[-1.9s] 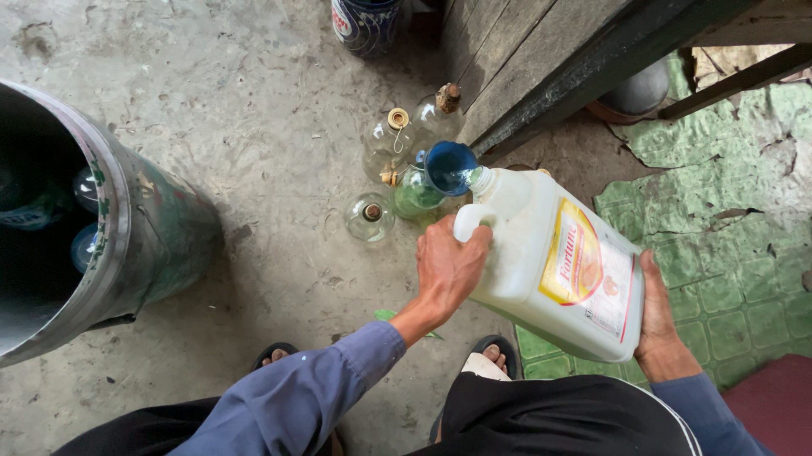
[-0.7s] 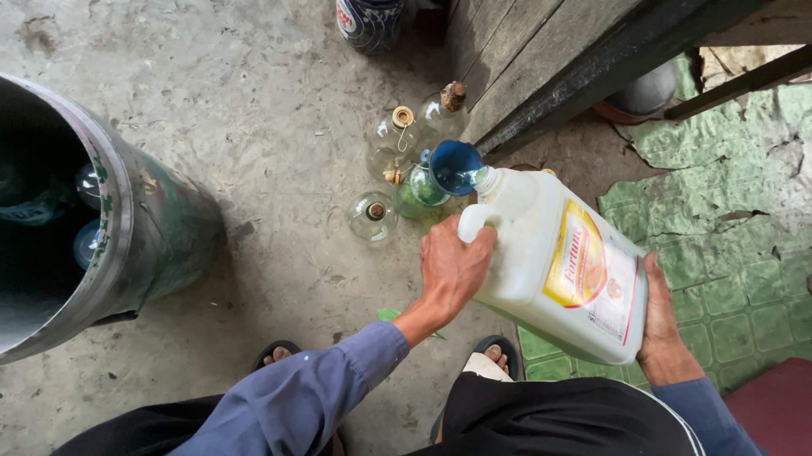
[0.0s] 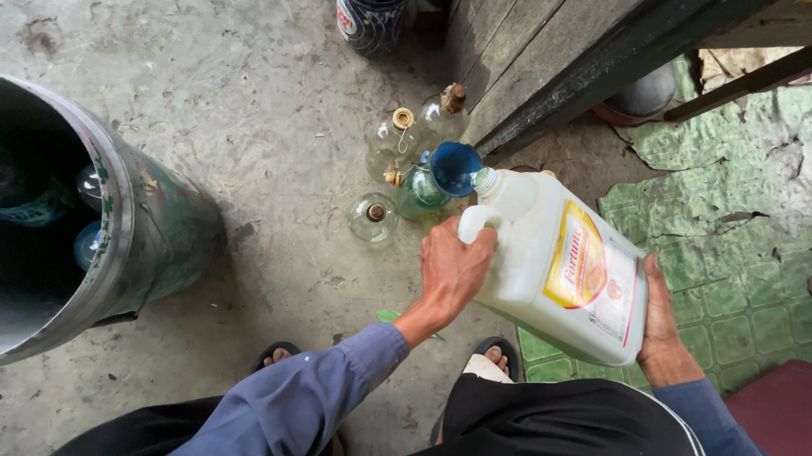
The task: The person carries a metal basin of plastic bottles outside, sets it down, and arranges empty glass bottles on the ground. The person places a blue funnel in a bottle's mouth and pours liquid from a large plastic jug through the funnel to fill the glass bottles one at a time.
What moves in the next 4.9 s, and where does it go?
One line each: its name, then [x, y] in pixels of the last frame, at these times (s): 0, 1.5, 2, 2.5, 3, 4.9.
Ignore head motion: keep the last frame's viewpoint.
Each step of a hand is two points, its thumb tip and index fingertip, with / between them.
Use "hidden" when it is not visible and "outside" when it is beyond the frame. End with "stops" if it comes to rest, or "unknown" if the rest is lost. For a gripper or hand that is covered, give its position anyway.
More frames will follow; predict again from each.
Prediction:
large white plastic jug: [557, 267] [558, 280] [583, 253] stops
blue funnel: [454, 168] [454, 168] [454, 168] [454, 168] [461, 170] [398, 80]
yellow-topped bottle stopper: [393, 176] [393, 176] [393, 176] [393, 176] hidden [447, 123]
left hand: [487, 231]/[482, 233] [607, 309]/[573, 286] [647, 290]/[608, 264] [639, 284]/[611, 245] [462, 213]/[480, 137] [412, 87]/[387, 78]
right hand: [655, 256]/[601, 251] [577, 273]/[538, 265] [595, 293]/[577, 295] [454, 293]/[453, 279] [466, 235]/[474, 215] [424, 147]/[425, 120]

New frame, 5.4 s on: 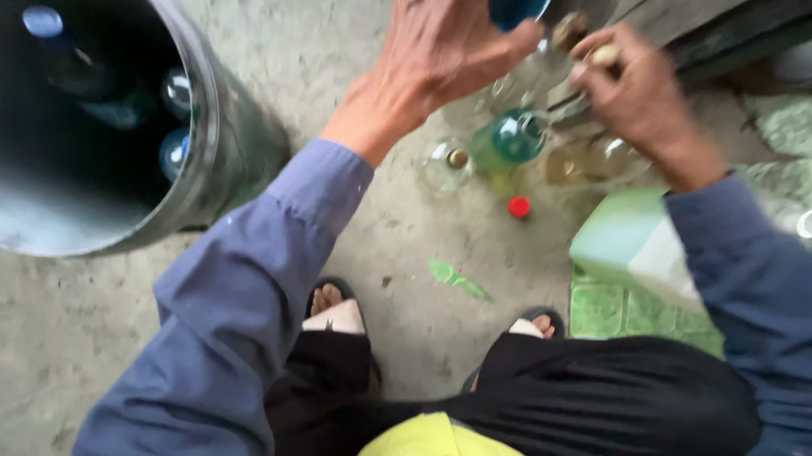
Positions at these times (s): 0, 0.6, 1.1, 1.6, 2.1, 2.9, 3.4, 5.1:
blue funnel: [516, 11] [556, 6] [557, 28] [558, 28] [563, 26] outside hidden hidden
yellow-topped bottle stopper: [603, 56] [569, 101] [546, 113] hidden hidden hidden hidden hidden
left hand: [528, 28]/[495, 4] [567, 43]/outside [564, 65]/[559, 1] [563, 63]/[559, 4] [571, 54]/[565, 2] outside unknown
right hand: [578, 68]/[582, 53] [560, 96]/[557, 51] [526, 125]/[546, 101] [512, 124]/[540, 91] [511, 127]/[530, 107] outside unknown

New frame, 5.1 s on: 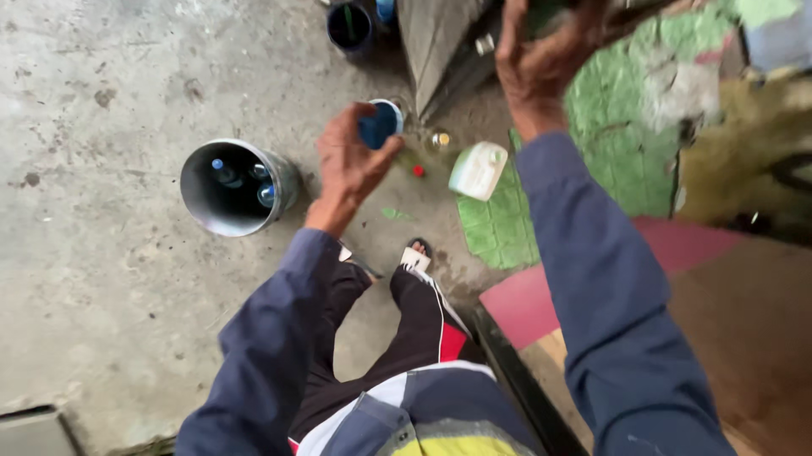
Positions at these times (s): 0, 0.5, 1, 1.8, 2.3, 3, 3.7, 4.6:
blue funnel: [378, 124] [357, 141] [372, 133] [358, 144] [396, 166] [663, 23] [609, 5] [584, 85]
glass bottle of green liquid: hidden hidden hidden hidden hidden outside outside [660, 23]
left hand: [398, 137]/[372, 111] [379, 151]/[347, 127] [395, 146]/[366, 119] [376, 156]/[352, 129] [410, 177]/[397, 154] [636, 73]/[697, 1] [586, 50]/[618, 10] [557, 121]/[609, 60]

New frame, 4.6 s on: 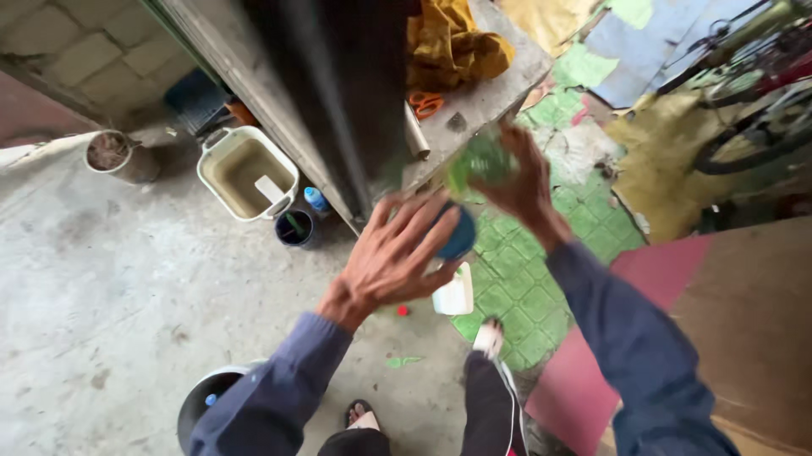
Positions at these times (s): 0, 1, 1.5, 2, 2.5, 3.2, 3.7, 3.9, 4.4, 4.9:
blue funnel: [449, 233] [363, 308] [367, 293] [378, 290] [386, 291] [395, 294] [419, 311] stops
glass bottle of green liquid: [485, 162] [430, 256] [415, 255] stops
left hand: [449, 263]/[452, 213] [376, 315]/[358, 299] [379, 301]/[363, 283] [389, 299]/[374, 282] [396, 299]/[384, 283] [403, 304]/[390, 281] [424, 320]/[415, 288] [431, 308]/[416, 279] [418, 314]/[412, 290] [417, 313]/[417, 287]
right hand: [471, 181]/[505, 129] [423, 257]/[444, 235] [401, 254]/[419, 238] [406, 250]/[423, 237] [403, 280]/[401, 272] [412, 283]/[410, 274] [402, 287]/[407, 276] stops

